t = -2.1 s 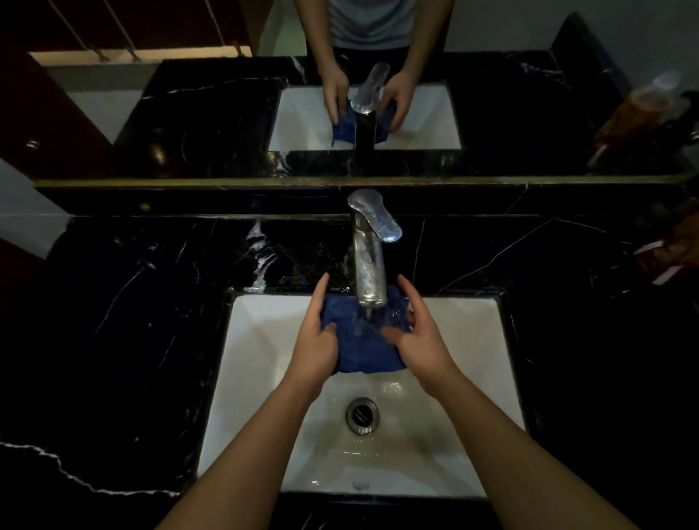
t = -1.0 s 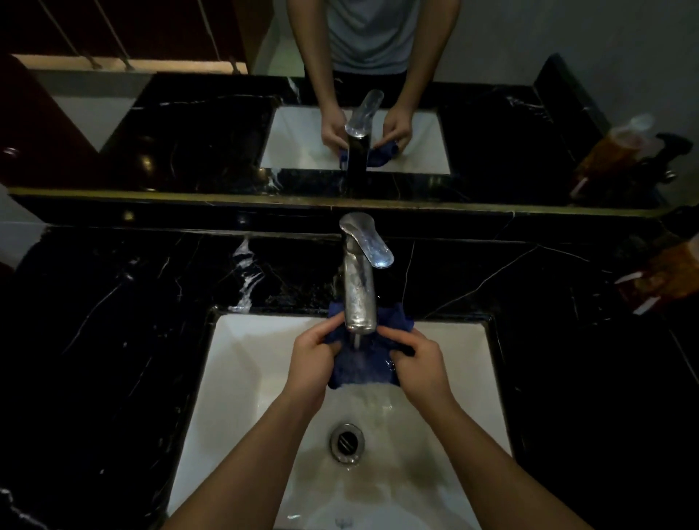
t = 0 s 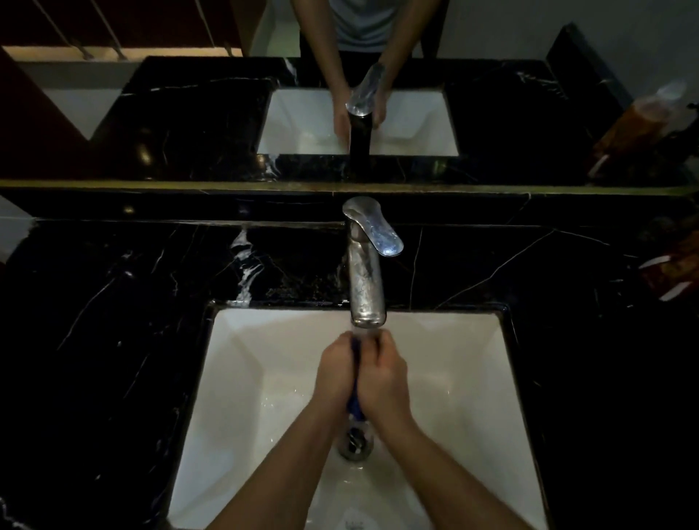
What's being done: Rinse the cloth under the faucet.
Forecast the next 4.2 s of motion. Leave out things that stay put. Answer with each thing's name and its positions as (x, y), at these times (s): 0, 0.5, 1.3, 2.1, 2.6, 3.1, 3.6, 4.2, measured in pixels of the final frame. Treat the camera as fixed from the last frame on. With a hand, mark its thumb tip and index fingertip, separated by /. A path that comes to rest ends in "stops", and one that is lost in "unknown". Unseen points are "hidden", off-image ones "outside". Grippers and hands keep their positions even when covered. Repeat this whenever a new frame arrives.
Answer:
blue cloth: (356, 380) (378, 386) (360, 369) (352, 382) (361, 378) (361, 361) (357, 376) (341, 377)
left hand: (354, 338)/(369, 356) (365, 336)/(367, 357) (345, 359)/(353, 343) (340, 331)/(350, 342) (350, 329)/(361, 335) (323, 338)/(336, 345) (341, 333)/(341, 330) (351, 347)/(330, 303)
right hand: (369, 334)/(361, 343) (374, 338)/(375, 342) (377, 343)/(372, 339) (354, 329)/(345, 339) (371, 331)/(361, 336) (378, 355)/(382, 335) (366, 349)/(359, 358) (357, 385)/(338, 347)

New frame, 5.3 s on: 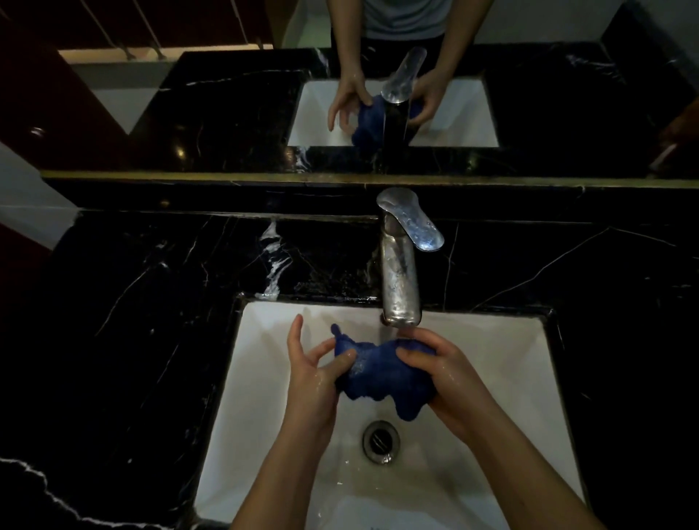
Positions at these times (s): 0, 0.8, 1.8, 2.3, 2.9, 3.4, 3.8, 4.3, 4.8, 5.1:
blue cloth: (382, 372) (387, 351) (403, 382) (383, 377) (395, 383) (406, 368) (383, 372) (389, 381) (395, 393) (404, 385)
left hand: (354, 353)/(306, 311) (368, 340)/(358, 306) (388, 321)/(399, 320) (381, 326)/(380, 341) (415, 340)/(404, 325) (385, 336)/(384, 326) (378, 326)/(389, 323) (361, 330)/(370, 331) (417, 347)/(399, 313) (383, 359)/(369, 320)
right hand: (397, 351)/(391, 330) (396, 349)/(403, 350) (401, 321)/(397, 323) (396, 325)/(393, 327) (392, 344)/(388, 334) (430, 324)/(422, 322) (393, 314)/(380, 322) (382, 316)/(371, 329) (422, 331)/(423, 310) (409, 330)/(407, 323)

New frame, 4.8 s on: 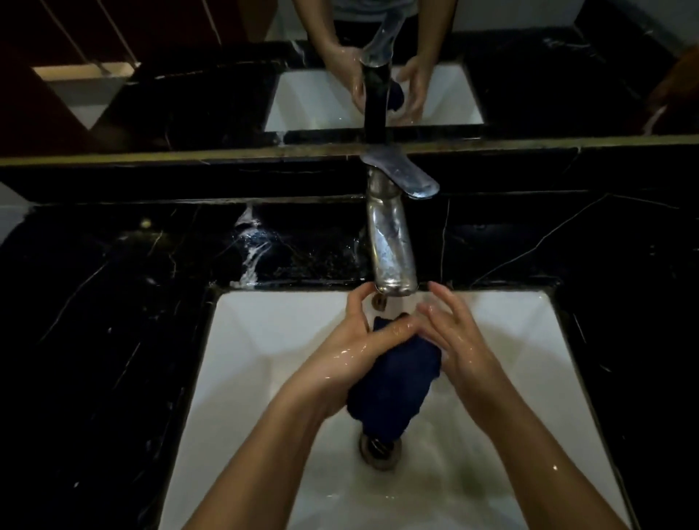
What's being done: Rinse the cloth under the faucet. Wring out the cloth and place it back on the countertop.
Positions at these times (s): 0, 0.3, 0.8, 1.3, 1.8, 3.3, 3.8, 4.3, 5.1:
blue cloth: (393, 378) (403, 370) (381, 361) (393, 370) (388, 350) (378, 353) (387, 356) (373, 360) (392, 401)
chrome faucet lever: (400, 172) (400, 172) (400, 172) (400, 172) (400, 172) (400, 172) (400, 172) (398, 171) (396, 186)
left hand: (415, 322)/(392, 290) (377, 340)/(359, 302) (368, 302)/(380, 310) (375, 314)/(384, 310) (372, 348)/(341, 317) (372, 302)/(386, 290) (367, 307)/(362, 289) (343, 310)/(332, 282) (353, 309)/(346, 287)
right hand: (419, 303)/(418, 285) (404, 308)/(402, 301) (397, 309)/(382, 325) (397, 309)/(384, 321) (409, 333)/(416, 299) (392, 301)/(381, 308) (393, 299)/(390, 313) (470, 240)/(436, 158) (373, 359)/(392, 325)

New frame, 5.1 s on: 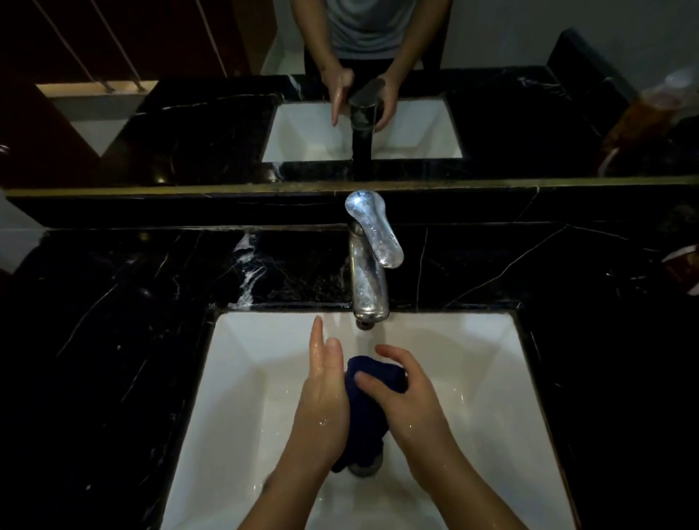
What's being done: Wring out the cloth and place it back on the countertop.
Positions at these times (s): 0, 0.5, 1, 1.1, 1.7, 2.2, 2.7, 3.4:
blue cloth: (367, 413) (370, 393) (380, 389) (386, 392) (371, 422) (400, 418) (391, 422) (366, 468)
left hand: (334, 333)/(331, 312) (325, 384)/(359, 394) (357, 335)/(353, 364) (366, 335)/(356, 365) (388, 369)/(391, 378) unknown
right hand: (352, 375)/(370, 346) (383, 370)/(389, 339) (368, 362)/(380, 360) (379, 369)/(384, 366) (357, 397)/(358, 380) (402, 352)/(399, 377) (393, 363)/(384, 384) (386, 431)/(374, 421)

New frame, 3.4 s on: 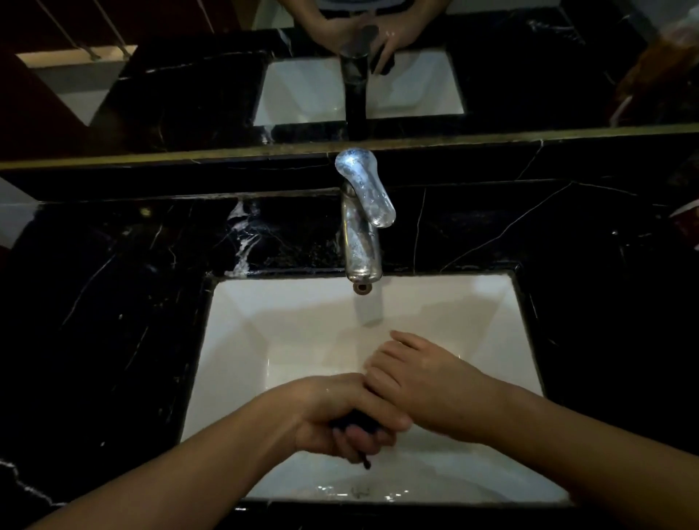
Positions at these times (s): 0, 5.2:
blue cloth: (360, 421) (379, 411)
right hand: (381, 387)/(370, 379) (389, 342)/(391, 375)

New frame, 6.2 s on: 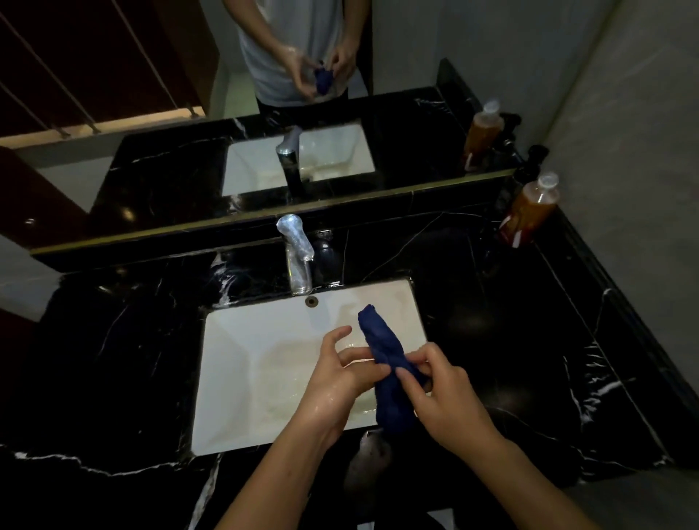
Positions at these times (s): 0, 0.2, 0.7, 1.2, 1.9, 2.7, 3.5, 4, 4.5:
blue cloth: (389, 369) (405, 368) (438, 374) (417, 402) outside (574, 483) (645, 478) (667, 521) (643, 425)
left hand: (384, 373)/(357, 331) (383, 360)/(366, 328) (405, 384)/(404, 336) (395, 404)/(391, 347) (507, 516)/(565, 391) (568, 421)/(558, 374) (585, 398)/(609, 379) (630, 503)/(663, 474) (617, 412)/(607, 399)
right hand: (399, 371)/(405, 364) (431, 358)/(440, 364) (457, 346)/(443, 346) (433, 396)/(443, 372) outside/(547, 522) (643, 472)/(567, 455) (698, 491)/outside outside/(688, 525) (678, 419)/(662, 398)

